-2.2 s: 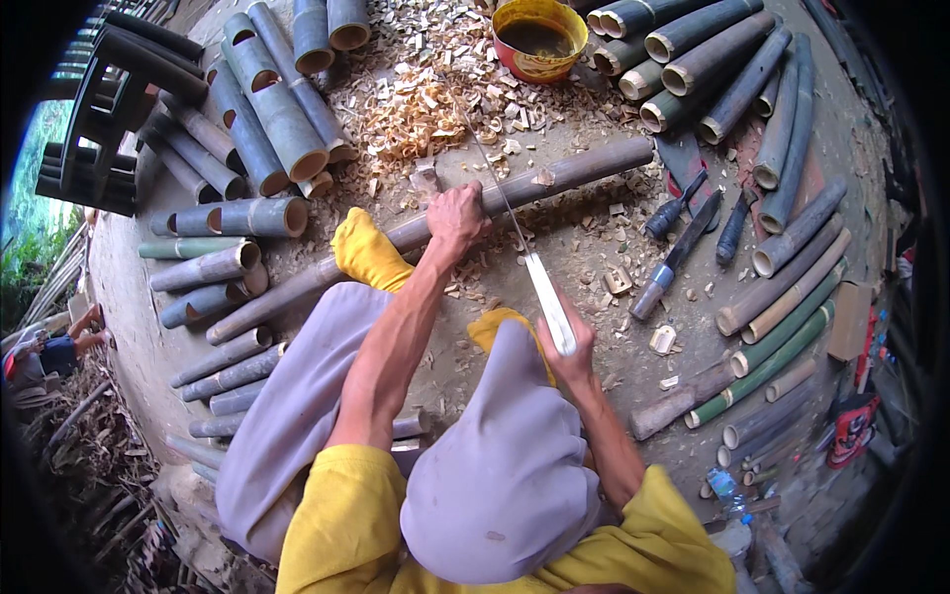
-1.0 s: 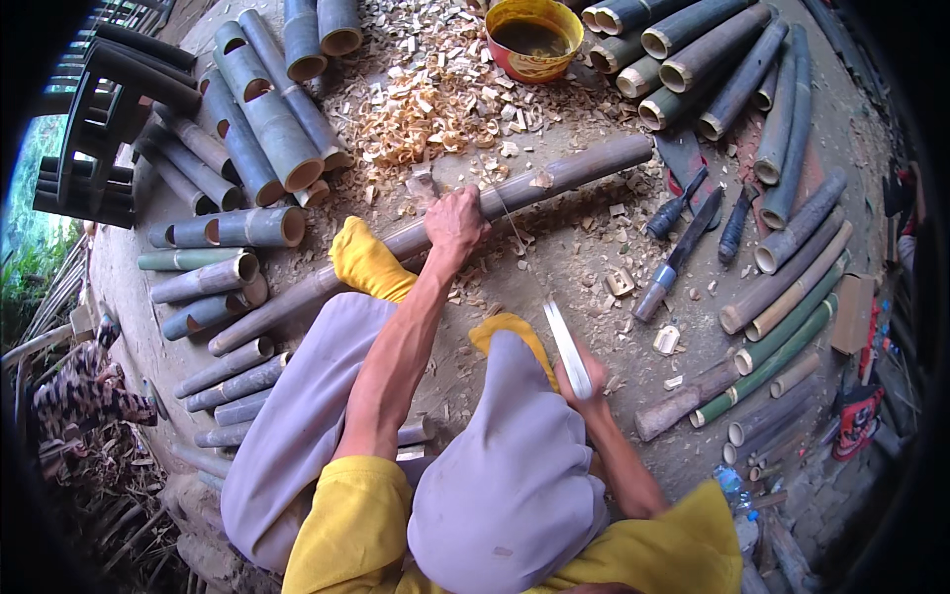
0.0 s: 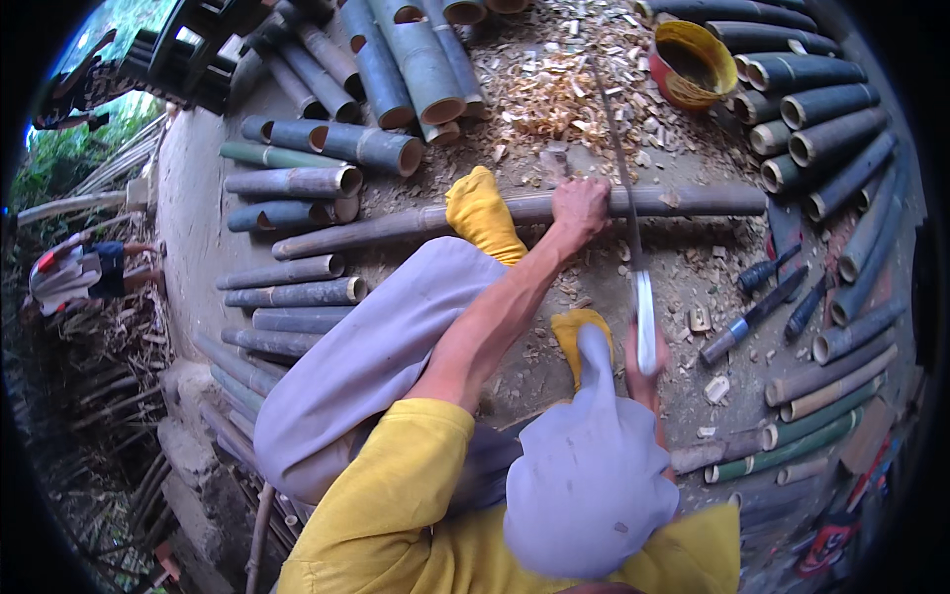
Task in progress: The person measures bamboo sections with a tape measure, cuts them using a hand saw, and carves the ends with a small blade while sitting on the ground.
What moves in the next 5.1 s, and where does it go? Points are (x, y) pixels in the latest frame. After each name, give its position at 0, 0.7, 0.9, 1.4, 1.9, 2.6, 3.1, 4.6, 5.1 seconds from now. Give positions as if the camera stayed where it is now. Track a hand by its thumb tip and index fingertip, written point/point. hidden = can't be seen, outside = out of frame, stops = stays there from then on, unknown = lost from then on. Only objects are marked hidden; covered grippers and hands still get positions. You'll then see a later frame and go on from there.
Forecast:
hand saw with white handle: (635, 245) (641, 334) (643, 291) (641, 269) (646, 246) (728, 270) (750, 312) (810, 170) (802, 169)
long brown bamboo pole: (527, 208) (545, 210) (550, 209) (548, 211) (560, 209) (443, 234) (443, 234) (497, 215) (506, 213)
short grey bamboo piece: hidden hidden hidden hidden hidden (683, 195) (567, 40) stops
left hand: (603, 219)/(595, 195) (583, 214)/(577, 189) (588, 215)/(582, 190) (581, 209)/(577, 192) (588, 218)/(581, 195) (655, 222)/(648, 184) (574, 79)/(523, 39) (505, 233)/(509, 193) (495, 234)/(493, 196)
right hand: (624, 358)/(636, 334) (619, 398)/(638, 376) (625, 368)/(640, 346) (622, 353)/(638, 326) (618, 328)/(639, 298) (644, 356)/(655, 338) (691, 400)/(712, 383) (757, 210)/(792, 189) (743, 226)/(765, 201)

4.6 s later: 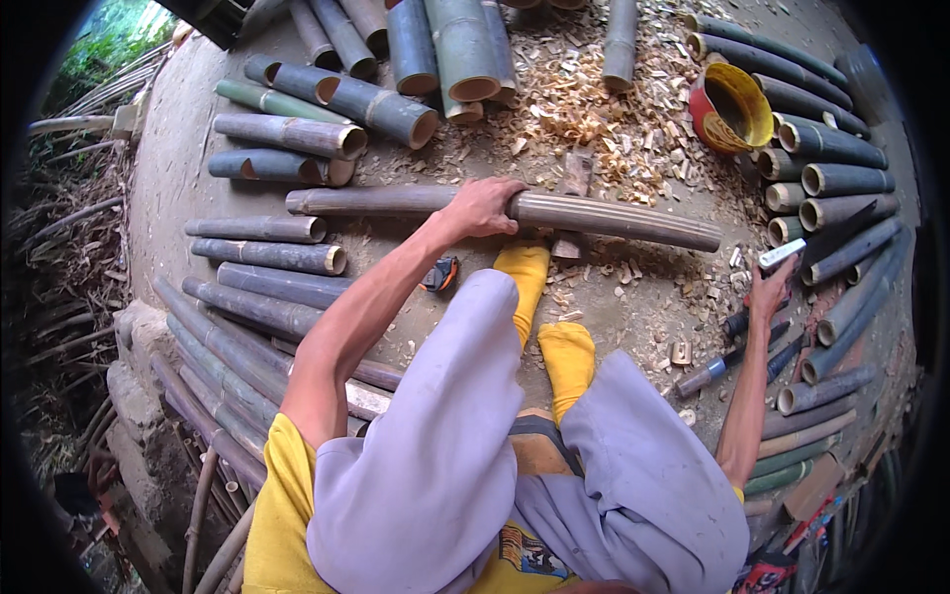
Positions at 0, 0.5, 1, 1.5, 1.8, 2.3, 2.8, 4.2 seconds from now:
orange and black tape measure: (439, 273) (439, 273) (475, 264) (514, 253) (568, 280) (499, 220) (488, 200) (510, 210)
small carving knife with dark handle: (785, 356) (785, 356) (785, 356) (785, 356) (785, 356) (785, 356) hidden (596, 213)
left hand: (512, 228)/(525, 187) (500, 226)/(507, 186) (495, 232)/(498, 191) (516, 275)/(513, 243) (583, 304)/(579, 274) (516, 224)/(492, 211) (519, 212)/(498, 190) (530, 214)/(508, 193)
right hand: (758, 262)/(797, 252) (746, 276)/(773, 258) (697, 290)/(708, 269) (634, 301)/(637, 281) (589, 293)/(590, 276) (705, 241)/(704, 242) (784, 330)/(797, 330) (605, 232)/(621, 223)

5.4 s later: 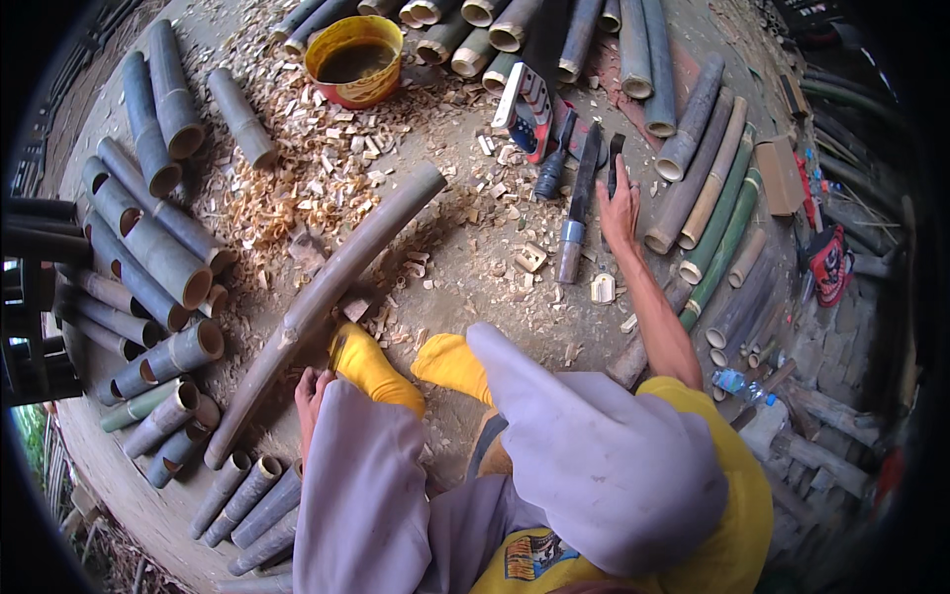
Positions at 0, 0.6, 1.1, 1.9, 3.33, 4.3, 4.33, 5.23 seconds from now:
hand saw with white handle: (539, 67) (539, 67) (539, 67) (539, 67) (590, 63) (501, 344) (499, 343) (519, 353)
long brown bamboo pole: (315, 300) (315, 300) (337, 288) (337, 288) (352, 253) stops
left hand: (328, 368)/(320, 364) (318, 392)/(291, 382) (316, 351)/(288, 320) (311, 376)/(271, 364) (387, 255)/(359, 237) (388, 214)/(366, 229) stops
right hand: (603, 183)/(626, 155) (629, 136)/(641, 119) (517, 230)/(508, 209) (543, 202)/(531, 183) (567, 133)/(571, 133) (565, 394)/(562, 357) (565, 394)/(561, 357) (574, 408)/(567, 370)

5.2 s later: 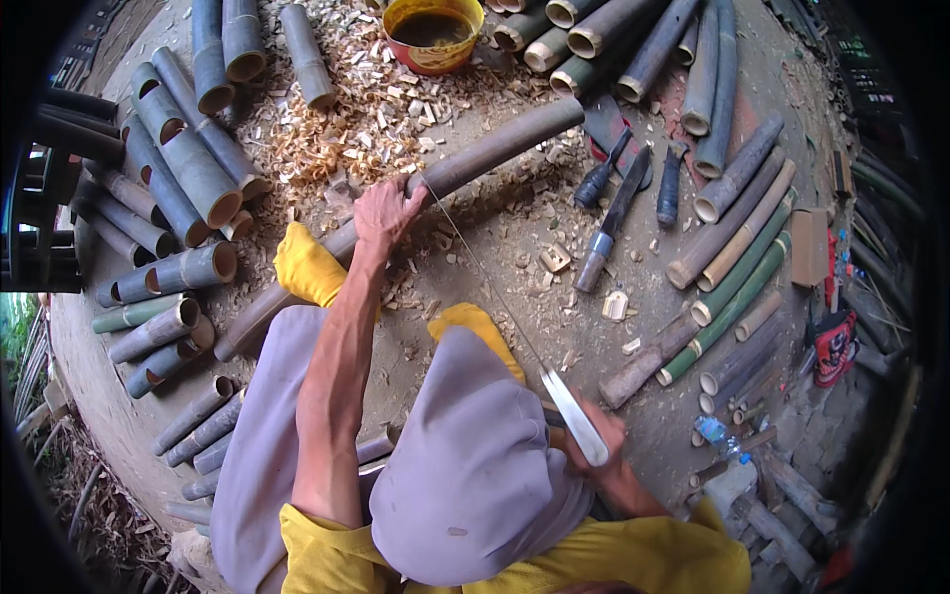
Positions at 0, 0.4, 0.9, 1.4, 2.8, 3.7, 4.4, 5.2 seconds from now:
hand saw with white handle: (527, 345) (528, 346) (533, 290) (488, 205) (500, 302) (501, 298) (472, 244) (529, 329)
left hand: (426, 188)/(402, 193) (428, 196)/(405, 194) (435, 171)/(413, 173) (443, 169)/(415, 181) (421, 205)/(406, 193) (423, 202)/(408, 191) (432, 199)/(415, 186) (424, 202)/(407, 190)
right hand: (561, 413)/(565, 374) (564, 416)/(567, 383) (581, 390)/(588, 356) (541, 301)/(540, 272) (545, 384)/(548, 350) (534, 362)/(538, 343) (521, 326)/(521, 302) (562, 405)/(568, 375)

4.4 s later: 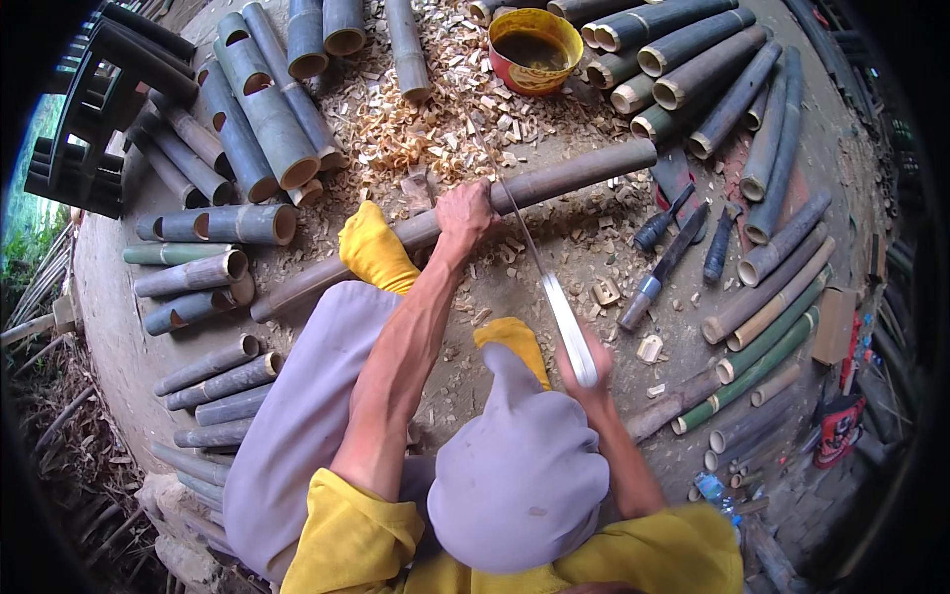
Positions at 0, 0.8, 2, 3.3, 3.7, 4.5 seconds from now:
hand saw with white handle: (537, 260) (571, 352) (523, 238) (540, 260) (551, 324) (544, 300)
long brown bamboo pole: (450, 218) (452, 219) (447, 219) (455, 216) (439, 218) (413, 231)
left hand: (498, 211)/(484, 195) (490, 212)/(476, 197) (491, 213)/(478, 197) (494, 211)/(481, 195) (484, 211)/(471, 199) (479, 211)/(469, 198)
right hand: (565, 346)/(569, 323) (585, 429)/(597, 401) (550, 334)/(560, 304) (561, 339)/(566, 313) (568, 366)/(573, 353) (565, 367)/(571, 341)

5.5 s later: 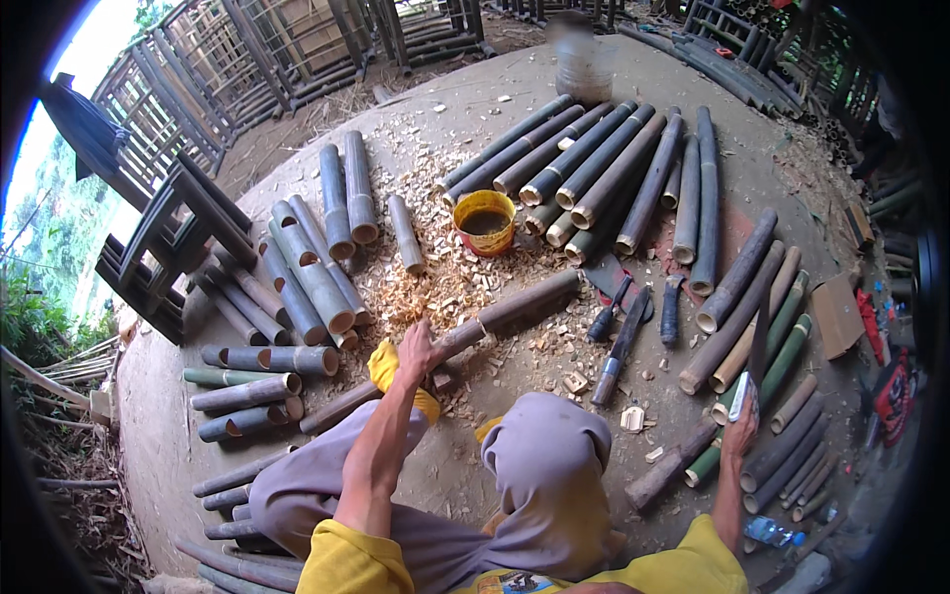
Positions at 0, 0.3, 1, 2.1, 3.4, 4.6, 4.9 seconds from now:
long brown bamboo pole: (389, 380) (393, 377) (522, 315) (268, 527) (283, 519) stops
pale wooden block: hidden hidden hidden hidden (361, 567) (371, 374) (400, 368)
left hand: (447, 347)/(433, 325) (412, 377)/(401, 353) (534, 369)/(569, 350) (279, 493)/(289, 509) (421, 572)/(412, 538) (380, 382)/(379, 346) (430, 377)/(415, 334)
right hand: (739, 414)/(752, 390) (701, 429)/(719, 399) (578, 443)/(595, 405) (537, 377)/(526, 357) (543, 408)/(533, 397) (521, 417)/(512, 407) (536, 405)/(527, 396)

